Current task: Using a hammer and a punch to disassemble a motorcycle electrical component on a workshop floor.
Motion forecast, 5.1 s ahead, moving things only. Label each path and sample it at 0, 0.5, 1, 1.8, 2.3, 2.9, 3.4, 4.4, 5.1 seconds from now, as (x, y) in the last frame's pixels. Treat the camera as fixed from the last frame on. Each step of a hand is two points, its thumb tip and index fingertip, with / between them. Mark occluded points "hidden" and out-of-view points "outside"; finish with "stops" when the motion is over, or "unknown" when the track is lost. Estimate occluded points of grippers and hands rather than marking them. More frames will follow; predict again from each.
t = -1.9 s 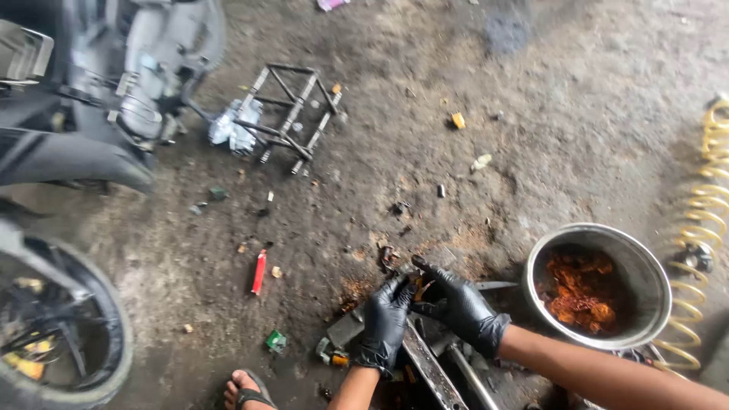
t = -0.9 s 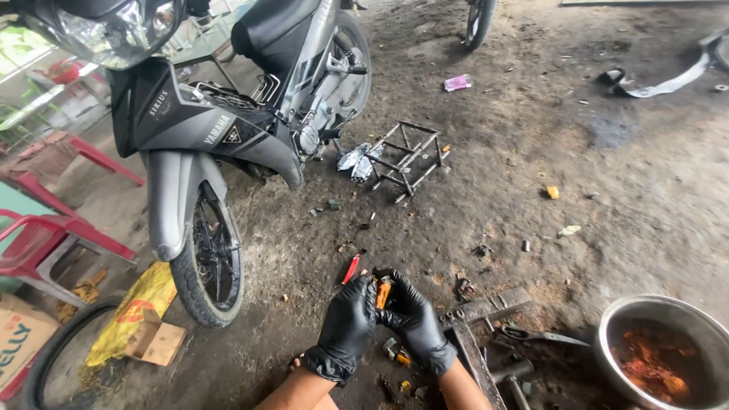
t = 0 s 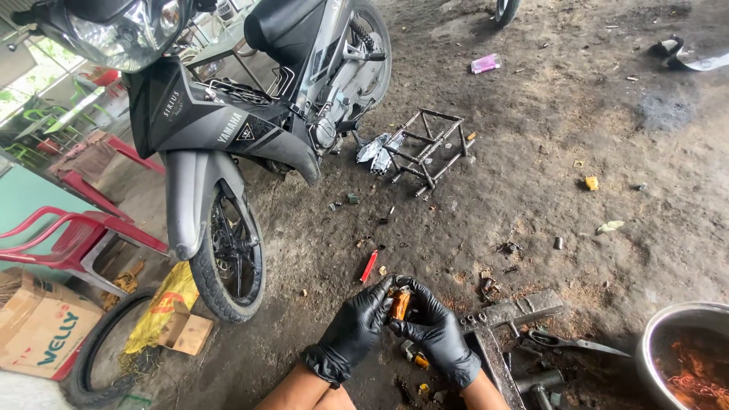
small copper-wound coil component: (401, 304) (404, 309) (411, 313) (401, 315) (404, 315) (393, 310) (391, 315) (394, 318) (404, 310)
left hand: (387, 303)/(392, 277) (382, 306)/(388, 266) (388, 310)/(398, 281) (385, 316)/(396, 293) (387, 316)/(391, 303) (383, 313)/(385, 314) (379, 313)/(383, 299) (383, 318)/(387, 299) (377, 315)/(384, 291)
right hand: (394, 325)/(404, 282) (400, 331)/(404, 285) (409, 333)/(407, 289) (398, 336)/(403, 294) (401, 334)/(399, 294) (395, 321)/(396, 291) (386, 335)/(393, 292) (393, 335)/(388, 300) (413, 327)/(398, 302)

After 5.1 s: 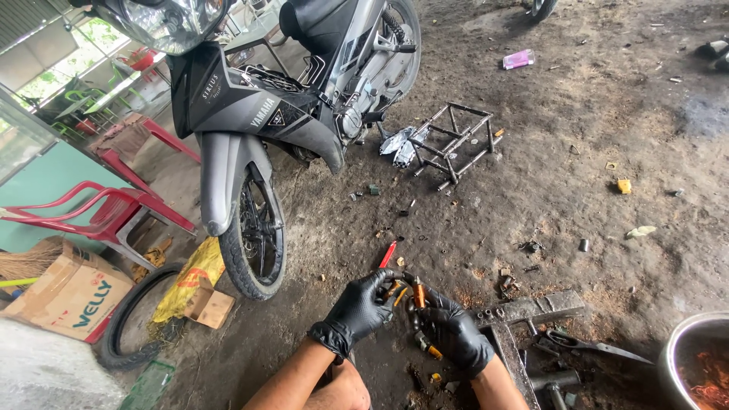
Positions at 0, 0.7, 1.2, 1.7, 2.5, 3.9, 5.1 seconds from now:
small copper-wound coil component: (419, 296) (442, 288) (427, 303) (419, 294) (475, 277) (443, 279) (446, 270)
yellow-orange insulating tape wrapper: (399, 296) (409, 304) hidden hidden (404, 280) stops
left hand: (393, 299)/(401, 276) (388, 303)/(378, 298) (400, 294)/(424, 274) (410, 299)/(415, 281) (473, 280)/(481, 263) (427, 271)/(432, 265) (426, 277)/(431, 274)
right hand: (427, 313)/(413, 288) (453, 304)/(439, 294) (445, 311)/(429, 309) (443, 290)/(427, 308) (488, 281)/(478, 282) (459, 282)/(448, 272) (451, 281)/(457, 263)

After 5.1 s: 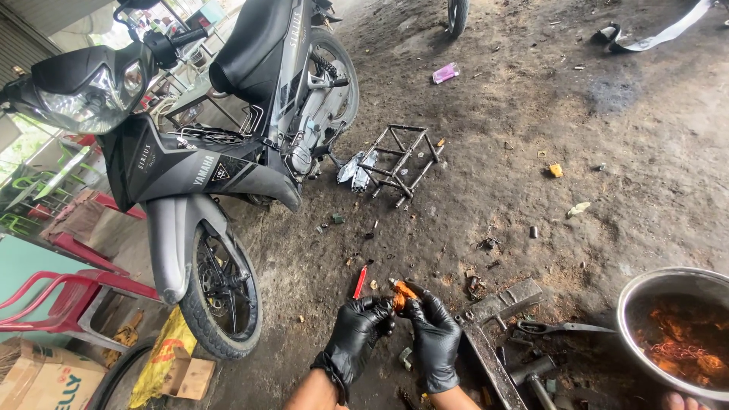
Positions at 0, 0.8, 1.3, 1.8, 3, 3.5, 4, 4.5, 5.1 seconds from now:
small copper-wound coil component: (403, 294) (443, 287) (394, 301) (401, 332) (407, 310) (407, 311) (410, 325) (412, 316) (468, 319)
small tuft of copper wire: (398, 303) (372, 285) (380, 315) hidden hidden hidden hidden hidden hidden
left hand: (386, 305)/(392, 300) (360, 294)/(362, 285) (374, 308)/(381, 297) (396, 345)/(399, 317) (398, 313)/(397, 301) (400, 313)/(403, 300) (405, 328)/(402, 319) (399, 322)/(410, 302) (467, 299)/(468, 289)
right hand: (409, 304)/(412, 285) (452, 288)/(448, 277) (399, 312)/(400, 301) (407, 338)/(397, 328) (405, 314)/(399, 315) (405, 313)/(401, 311) (417, 323)/(414, 320) (415, 313)/(412, 320) (479, 290)/(465, 293)

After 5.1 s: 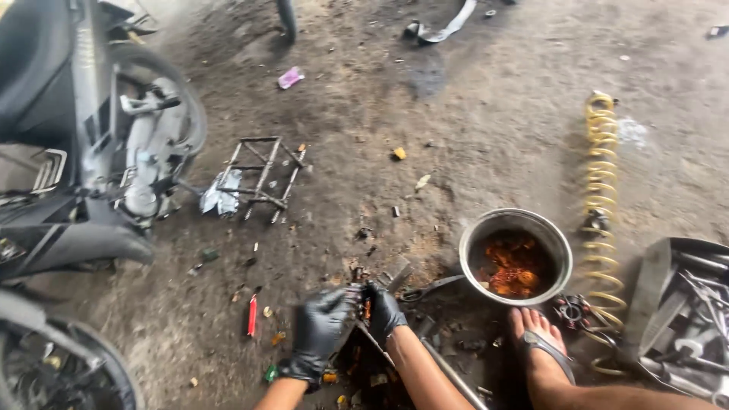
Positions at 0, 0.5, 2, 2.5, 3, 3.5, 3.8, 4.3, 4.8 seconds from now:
small copper-wound coil component: (367, 307) (395, 304) (371, 307) (379, 306) stops
metal-handled hammer: (447, 370) (447, 370) (447, 370) (447, 370) (447, 370) (440, 339) (448, 333) (432, 270) (420, 265)
left hand: (349, 296)/(348, 286) (461, 269)/(454, 253) (354, 301)/(357, 287) (366, 300)/(360, 290) (372, 304)/(354, 284) (414, 303)/(417, 304) (424, 308)/(413, 308) (414, 300)/(413, 295) (360, 293)/(358, 285)
right hand: (367, 279)/(356, 286) (403, 281)/(389, 285) (376, 294)/(373, 286) (384, 294)/(383, 287) (409, 274)/(408, 270) (437, 319)/(445, 312) (436, 312)/(445, 315) (411, 257)/(413, 261) (415, 285)/(409, 269)

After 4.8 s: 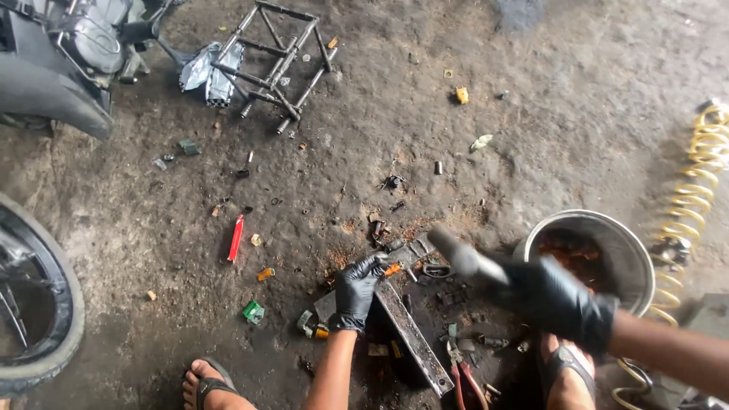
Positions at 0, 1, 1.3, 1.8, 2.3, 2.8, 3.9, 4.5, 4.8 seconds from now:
metal-handled hammer: (496, 271) (497, 214) (513, 212) (495, 214) (482, 207) (484, 209) (475, 217) (477, 216) (507, 196)
right hand: (485, 296)/(476, 270) (449, 297)/(443, 283) (447, 298)/(440, 274) (430, 291)/(430, 275) (418, 281)/(423, 271) (418, 279)/(420, 269) (422, 286)/(420, 276) (419, 284)/(422, 277) (431, 278)/(426, 259)

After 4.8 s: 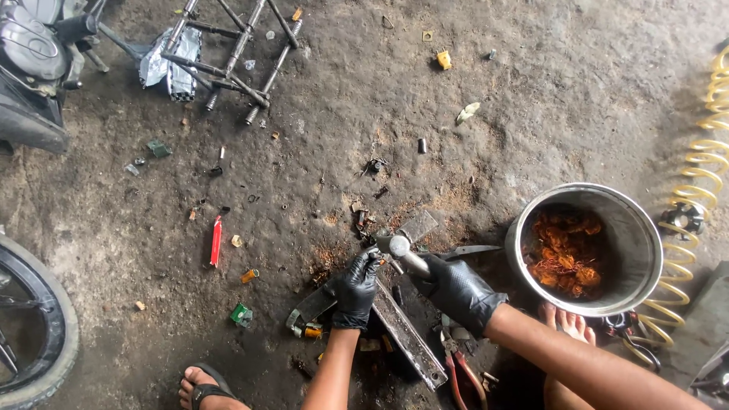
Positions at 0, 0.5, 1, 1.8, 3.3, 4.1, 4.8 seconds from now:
metal-handled hammer: (420, 265) (415, 270) (422, 271) (407, 273) (403, 274) (399, 273) (396, 268)
right hand: (415, 280)/(410, 259) (415, 287)/(415, 274) (420, 284)/(421, 280) (405, 289)/(407, 273) stops

